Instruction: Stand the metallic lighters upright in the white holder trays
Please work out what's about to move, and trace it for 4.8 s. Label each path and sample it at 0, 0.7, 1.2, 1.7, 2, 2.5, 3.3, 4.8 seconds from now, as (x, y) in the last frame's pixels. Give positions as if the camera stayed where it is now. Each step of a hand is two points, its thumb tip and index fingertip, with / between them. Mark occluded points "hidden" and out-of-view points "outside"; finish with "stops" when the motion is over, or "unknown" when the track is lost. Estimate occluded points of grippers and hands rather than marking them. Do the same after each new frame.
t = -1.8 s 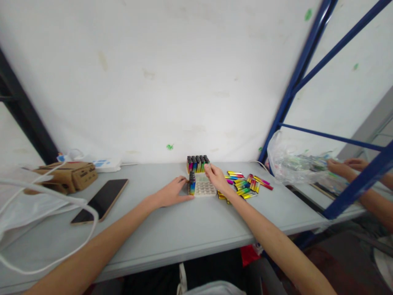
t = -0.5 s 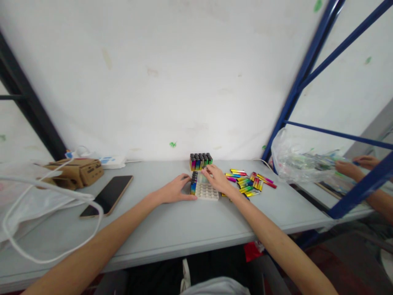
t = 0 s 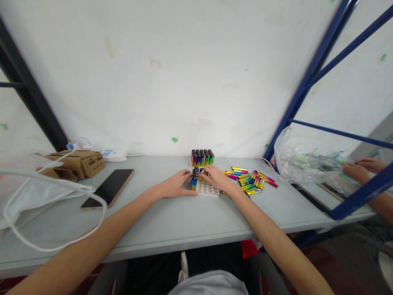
pink and gold lighter: (233, 176) (226, 172) (219, 162) (213, 169) (215, 167) (214, 167) (210, 168) (201, 176)
right hand: (199, 176)/(202, 178) (224, 174)/(224, 173) (217, 163)/(215, 163) (209, 161)/(208, 170) (206, 163)/(211, 173) (207, 166)/(213, 174) (204, 167)/(209, 173) (239, 168)/(235, 167)

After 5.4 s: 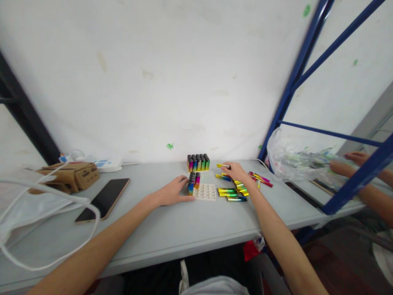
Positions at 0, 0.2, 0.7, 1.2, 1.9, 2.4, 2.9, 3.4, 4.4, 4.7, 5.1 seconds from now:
dark grey and gold lighter: (224, 166) (221, 164) (212, 165) (210, 170) (207, 177) (198, 183) stops
red and gold lighter: hidden hidden hidden (230, 176) (230, 176) (230, 176) (230, 176) (230, 176) (218, 164) (216, 165) (215, 172)
right hand: (221, 168)/(220, 169) (216, 166)/(216, 165) (209, 162)/(209, 170) (208, 163)/(213, 175) (204, 169)/(205, 172) (196, 182)/(201, 181) (197, 182)/(205, 186) (220, 165)/(221, 169) (217, 160)/(214, 162) (212, 161)/(215, 170) (208, 169)/(213, 178)

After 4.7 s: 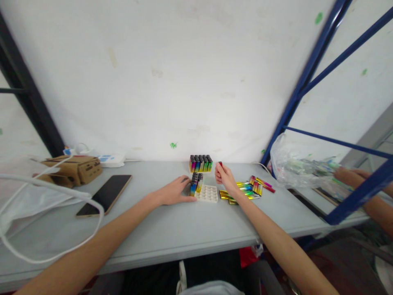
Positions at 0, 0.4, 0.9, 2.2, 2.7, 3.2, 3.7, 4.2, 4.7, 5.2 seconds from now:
red and gold lighter: (220, 166) (218, 174) (216, 175) (199, 186) stops
blue and gold lighter: (226, 182) (226, 182) (226, 182) (226, 182) (226, 182) (223, 174) (217, 173) (224, 184) stops
green and gold lighter: hidden hidden hidden hidden hidden hidden hidden hidden (233, 189) (224, 171)
right hand: (216, 163)/(218, 172) (212, 170)/(215, 180) (209, 172)/(214, 181) (196, 191)/(204, 191) (226, 176)/(228, 175) (219, 174)/(220, 171) (212, 171)/(214, 177) (223, 179)/(221, 177) (231, 190)/(229, 190) (226, 170)/(224, 164)

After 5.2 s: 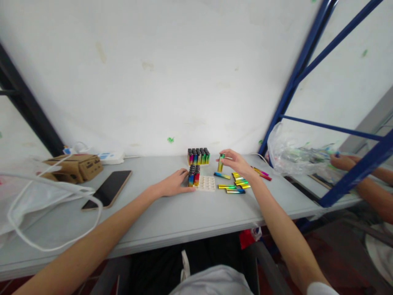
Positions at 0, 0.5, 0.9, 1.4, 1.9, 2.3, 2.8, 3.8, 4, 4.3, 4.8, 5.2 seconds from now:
green and gold lighter: (220, 162) (213, 161) (217, 164) (216, 164) (214, 163) (205, 176) (196, 180) stops
silver and gold lighter: hidden hidden hidden hidden hidden hidden hidden hidden hidden (258, 187) (262, 183) (229, 152)
right hand: (221, 161)/(220, 155) (209, 156)/(208, 158) (209, 159)/(215, 170) (210, 160)/(215, 169) (207, 161)/(211, 169) (200, 173)/(209, 179) (191, 185)/(201, 186) (247, 172)/(243, 169) (240, 167)/(236, 166) (258, 164)/(255, 164) (254, 179)/(256, 180) (226, 152)/(226, 157)

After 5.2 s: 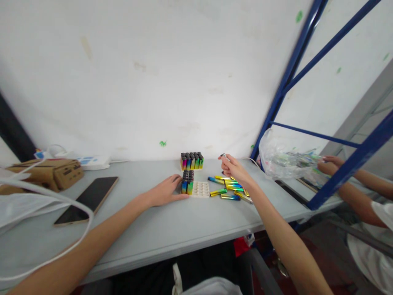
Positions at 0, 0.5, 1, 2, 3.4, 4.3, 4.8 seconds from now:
silver and gold lighter: (223, 158) (214, 167) (212, 171) (195, 178) stops
pink and gold lighter: hidden hidden hidden (240, 177) (239, 165) (212, 171) (210, 173)
right hand: (221, 158)/(220, 164) (207, 164)/(215, 175) (204, 169)/(212, 177) (193, 180)/(198, 183) (236, 164)/(235, 165) (204, 168)/(211, 177) (203, 170)/(209, 178)

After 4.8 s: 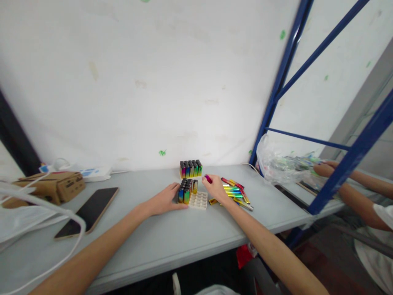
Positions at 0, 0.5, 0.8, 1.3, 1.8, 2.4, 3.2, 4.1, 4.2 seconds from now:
pink and gold lighter: (209, 179) (203, 185) (196, 187) stops
green and gold lighter: hidden hidden hidden hidden hidden (228, 189) (209, 172) (208, 180) (208, 180)
right hand: (202, 176)/(208, 184) (198, 182)/(202, 188) (193, 187)/(200, 192) (194, 189)/(197, 191) (202, 187)/(207, 191) (227, 188)/(225, 189) (205, 169)/(206, 168) (202, 179)/(207, 187) (201, 178)/(207, 187)

